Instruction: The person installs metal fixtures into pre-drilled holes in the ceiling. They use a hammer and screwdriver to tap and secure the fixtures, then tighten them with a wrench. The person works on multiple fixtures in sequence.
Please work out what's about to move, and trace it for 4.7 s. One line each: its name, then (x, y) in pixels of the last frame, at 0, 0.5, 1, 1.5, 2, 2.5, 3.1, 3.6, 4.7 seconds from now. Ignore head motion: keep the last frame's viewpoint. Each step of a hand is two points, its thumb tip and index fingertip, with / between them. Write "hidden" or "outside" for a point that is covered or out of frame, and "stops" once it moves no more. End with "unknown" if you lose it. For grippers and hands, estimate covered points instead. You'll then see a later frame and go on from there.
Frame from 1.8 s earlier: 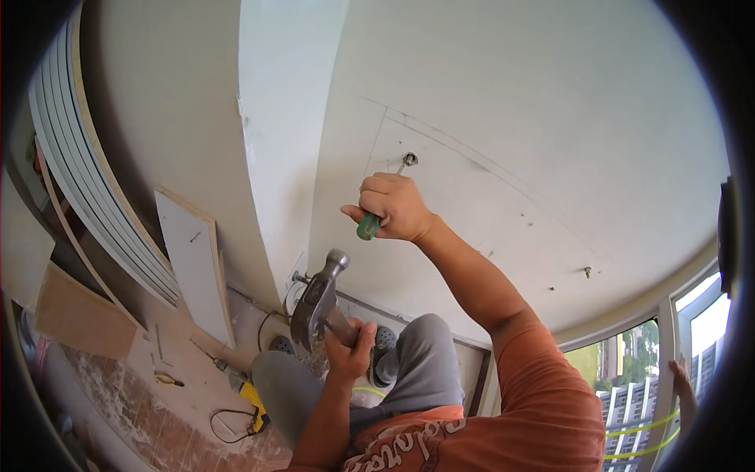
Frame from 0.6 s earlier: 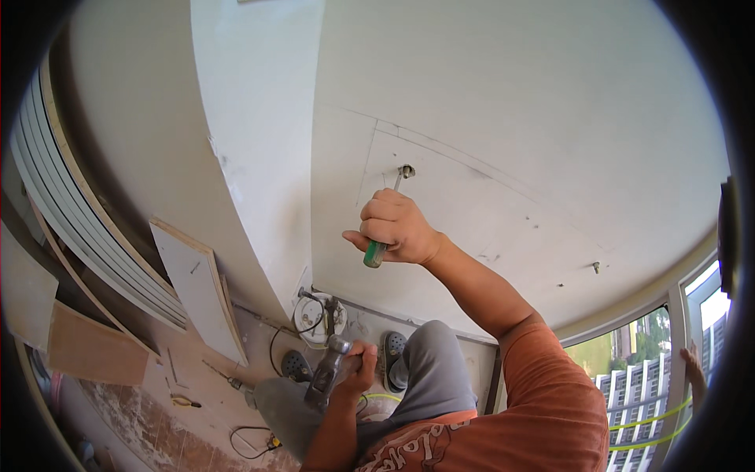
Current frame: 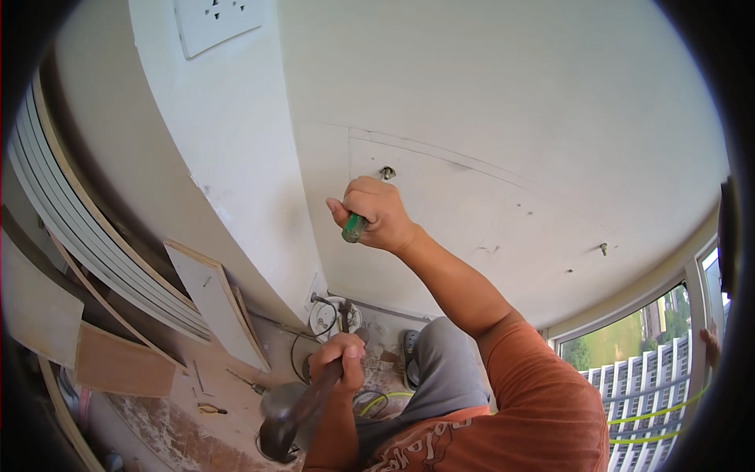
claw hammer with brown handle: (303, 407) (317, 316) (303, 387) (295, 329) (303, 389) (321, 388) (317, 400) (313, 387) (315, 315)
green-handled screwdriver: (365, 210) (358, 210) (367, 206) (358, 217) (373, 236) (372, 228) (369, 213) (359, 220) (369, 218)
left hand: (350, 347)/(353, 347) (347, 323)/(349, 338) (357, 331)/(356, 337) (340, 330)/(341, 340) (345, 375)/(345, 381) (363, 376)/(362, 382) (371, 367)/(369, 374) (361, 360)/(360, 363) (344, 325)/(349, 338)
right hand: (331, 202)/(360, 213) (327, 205)/(355, 216) (335, 195)/(362, 207) (326, 209)/(355, 220) (343, 249)/(370, 249) (351, 241)/(371, 236) (344, 213)/(370, 215) (342, 238)/(355, 236) (343, 219)/(369, 220)

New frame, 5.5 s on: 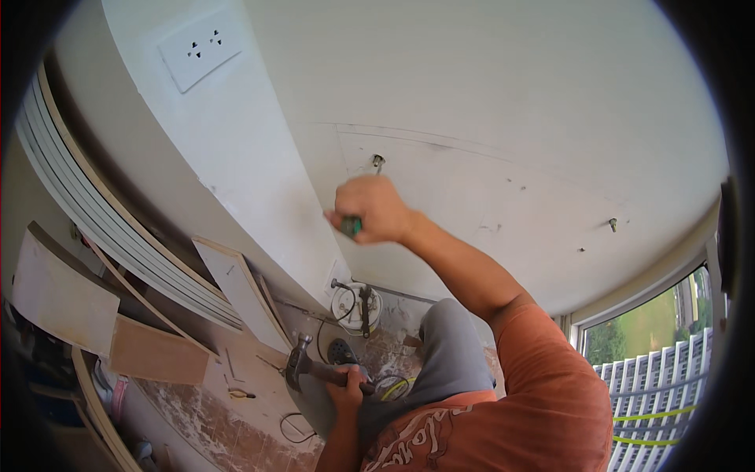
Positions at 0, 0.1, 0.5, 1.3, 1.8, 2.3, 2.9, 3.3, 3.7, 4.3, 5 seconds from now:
claw hammer with brown handle: (319, 371) (315, 365) (314, 377) (374, 373) (439, 369) (442, 371) (441, 374) (416, 399) (416, 399) (416, 399) (437, 375)
green-handled screwdriver: (361, 206) (340, 303) (444, 306) (452, 324) (399, 285) (413, 280) (466, 279) (551, 249) (469, 277) (444, 260) (409, 215)
left hand: (355, 368)/(355, 376) (353, 365)/(354, 372) (347, 371)/(349, 378) (367, 403)/(357, 394) (418, 395)/(409, 386) (424, 393)/(414, 384) (419, 390)/(419, 365) (281, 443)/(273, 425) (416, 368)/(420, 351) (412, 385)/(406, 371) (410, 404)/(404, 390)
right hand: (332, 217)/(354, 216) (322, 328)/(337, 314) (421, 323)/(427, 310) (455, 330)/(443, 316) (401, 298)/(381, 301) (413, 295)/(404, 278) (453, 277)/(447, 264) (551, 227)/(537, 231) (456, 268)/(450, 254) (433, 242)/(425, 233) (387, 202)/(388, 206)

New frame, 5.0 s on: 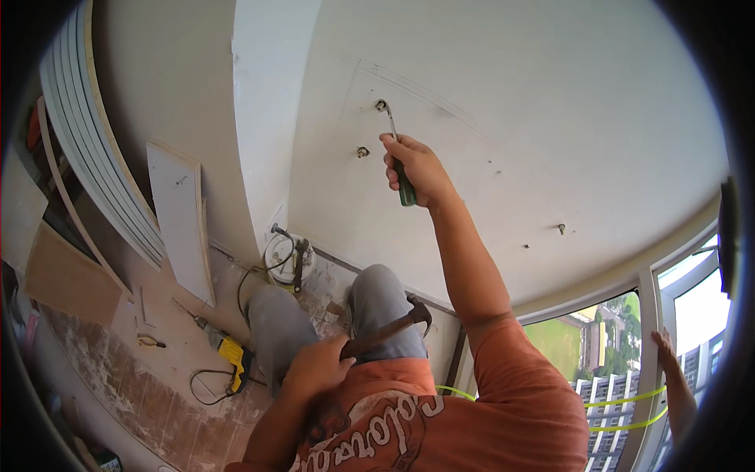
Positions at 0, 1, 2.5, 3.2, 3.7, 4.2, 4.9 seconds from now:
claw hammer with brown handle: (383, 333) (375, 351) stops
green-handled screwdriver: (399, 162) (377, 276) (430, 261) (484, 269) (482, 273) (485, 273) (505, 257)
brass sleeve anchor bolt: hidden hidden (410, 239) (470, 251) (467, 264) (469, 262) (492, 244)
left hand: (352, 362)/(345, 347) (299, 278)/(296, 280) (405, 253)/(399, 252) (439, 303)/(460, 261) (471, 241)/(475, 236) (470, 256)/(467, 251) (483, 273)/(464, 275)
right hand: (385, 142)/(380, 149) (380, 269)/(365, 267) (425, 244)/(419, 237) (475, 254)/(471, 236) (467, 264)/(463, 242) (475, 263)/(471, 239) (500, 244)/(497, 230)

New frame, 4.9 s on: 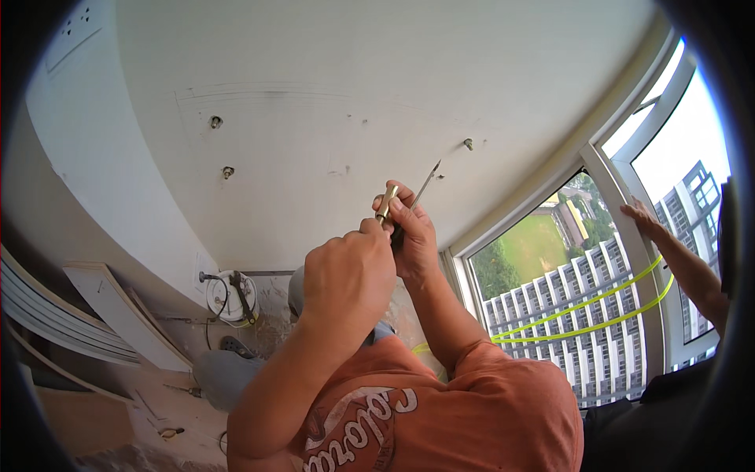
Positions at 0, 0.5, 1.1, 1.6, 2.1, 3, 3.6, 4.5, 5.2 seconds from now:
claw hammer with brown handle: (334, 354) (334, 354) (334, 354) (334, 354) (334, 354) (334, 354) (334, 354) (295, 343) (239, 348)
green-handled screwdriver: (410, 210) (416, 219) (401, 234) (379, 225) (324, 258) (342, 273) (261, 212) (241, 174) (228, 162)
brass sleeve anchor bolt: (386, 205) (390, 212) (377, 254) (357, 229) (290, 277) hidden hidden hidden hidden
left hand: (385, 243)/(366, 254) (379, 252)/(371, 245) (403, 189)/(401, 187) (320, 310)/(319, 309) (299, 288)/(304, 302) (245, 317)/(243, 323) (302, 366)/(299, 367) (299, 379)/(289, 363) (265, 324)/(261, 328)
right hand: (396, 200)/(390, 185) (404, 205)/(401, 185) (390, 223)/(381, 206) (362, 221)/(355, 207) (304, 260)/(301, 256) (340, 269)/(335, 264) (254, 217)/(255, 211) (231, 163)/(231, 170) (225, 140)/(220, 151)

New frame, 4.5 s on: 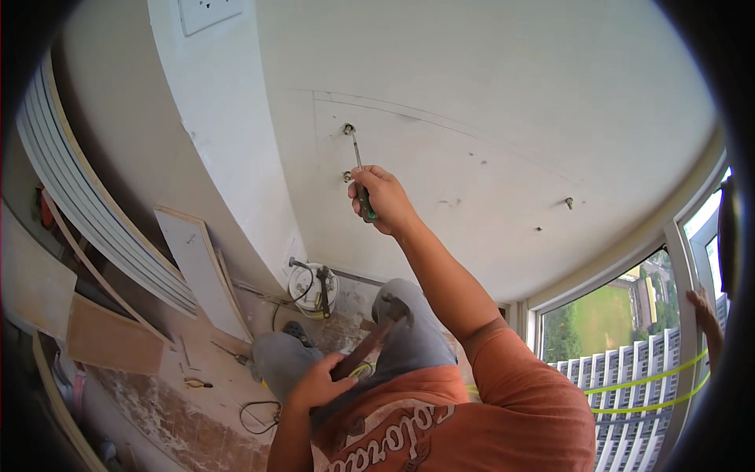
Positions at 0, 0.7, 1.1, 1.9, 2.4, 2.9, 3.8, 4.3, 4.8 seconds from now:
claw hammer with brown handle: (366, 346) (319, 333) (321, 311) (348, 246) (347, 236) (307, 345) (326, 333) (322, 327) (295, 324)
green-handled screwdriver: (362, 183) (353, 169) (352, 172) (348, 167) (346, 163) (345, 170) (352, 193) (346, 170) (344, 157)
left hand: (355, 379)/(350, 362) (348, 320)/(342, 323) (353, 319)/(347, 324) (339, 260)/(333, 272) (336, 257)/(332, 272) (332, 320)/(333, 330) (338, 325)/(334, 336) (335, 324)/(332, 335) (326, 297)/(324, 310)
right hand: (356, 170)/(353, 177) (354, 148)/(347, 157) (352, 149)/(345, 159) (344, 142)/(338, 156) (342, 145)/(334, 157) (345, 147)/(340, 155) (345, 185)/(341, 185) (341, 155)/(337, 155) (350, 134)/(343, 139)

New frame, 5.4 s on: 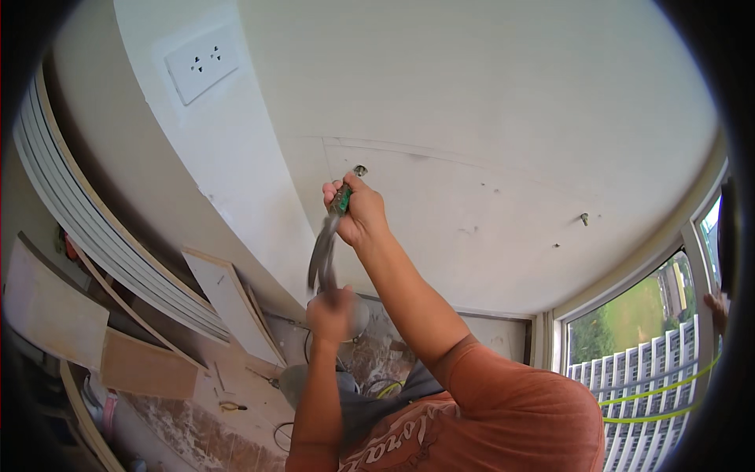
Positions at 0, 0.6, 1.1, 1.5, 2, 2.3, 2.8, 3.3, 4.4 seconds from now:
claw hammer with brown handle: (326, 269) (321, 278) (325, 340) (359, 314) (388, 327) (401, 314) (406, 314) (394, 270) (384, 321)
green-handled screwdriver: (344, 195) (349, 201) (340, 252) (387, 214) (390, 199) (386, 206) (379, 203) (378, 198) (463, 321)
left hand: (343, 289)/(344, 307) (343, 287)/(346, 304) (348, 323)/(350, 334) (368, 337)/(365, 345) (385, 346)/(381, 349) (397, 332)/(391, 336) (385, 302)/(377, 309) (377, 280)/(368, 289) (383, 345)/(375, 345)
right hand: (350, 173)/(342, 180) (354, 179)/(343, 185) (334, 234)/(334, 241) (376, 203)/(375, 206) (376, 184)/(372, 189) (372, 191)/(368, 191) (368, 185)/(364, 189) (368, 181)/(363, 186) (461, 321)/(461, 307)

